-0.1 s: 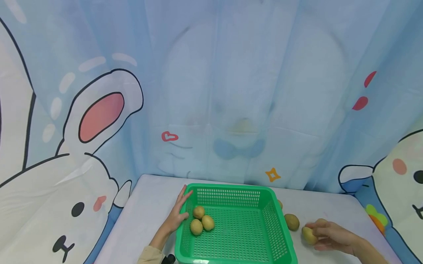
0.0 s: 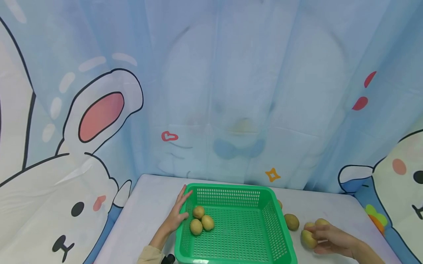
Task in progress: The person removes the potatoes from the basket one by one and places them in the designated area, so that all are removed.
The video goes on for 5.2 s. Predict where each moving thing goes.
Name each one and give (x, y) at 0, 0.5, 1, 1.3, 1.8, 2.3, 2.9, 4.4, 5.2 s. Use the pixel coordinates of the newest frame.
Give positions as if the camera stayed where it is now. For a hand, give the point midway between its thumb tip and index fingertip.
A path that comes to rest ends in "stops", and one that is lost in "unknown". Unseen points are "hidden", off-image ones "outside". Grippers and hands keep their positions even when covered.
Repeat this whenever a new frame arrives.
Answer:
yellow potato: (309, 238) (307, 242) (306, 243) (306, 244) (300, 244) stops
oval yellow potato: (208, 222) (208, 222) (208, 222) (208, 222) (208, 222) (208, 222) (208, 222) (208, 223) (231, 214)
right hand: (317, 231) (315, 233) (315, 234) (315, 233) (310, 208) (275, 187) (238, 193) (219, 216) (240, 206)

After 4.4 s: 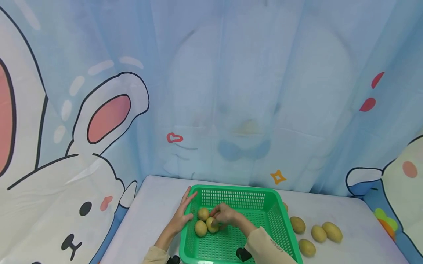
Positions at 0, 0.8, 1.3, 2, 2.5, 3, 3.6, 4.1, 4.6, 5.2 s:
oval yellow potato: (212, 224) (236, 216) (266, 203) (310, 220) (323, 246) (323, 250) (323, 254) stops
right hand: (223, 218) (245, 208) (275, 196) (319, 212) (329, 235) unknown

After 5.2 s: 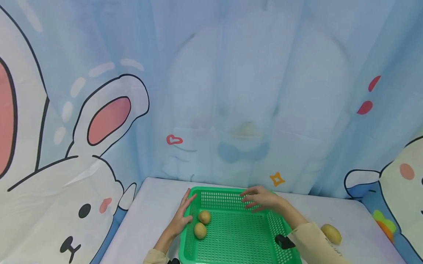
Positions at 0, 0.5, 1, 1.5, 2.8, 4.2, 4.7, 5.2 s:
brownish yellow potato: (205, 217) (205, 217) (205, 217) (203, 215) (260, 201) (335, 248) (337, 253) (341, 255)
right hand: (253, 195) (225, 207) (218, 209) (214, 207) (272, 194) (346, 243) (345, 247) (348, 238)

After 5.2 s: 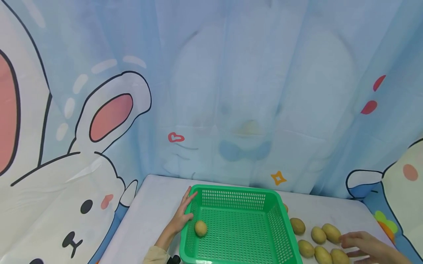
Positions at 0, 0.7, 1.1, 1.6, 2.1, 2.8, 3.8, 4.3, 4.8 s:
yellow potato: (201, 228) (201, 228) (201, 228) (201, 228) (201, 228) (201, 229) (208, 226) (236, 211) hidden
right hand: (349, 238) (302, 204) (274, 191) (235, 198) (217, 207) (211, 219) (219, 216) (246, 201) unknown

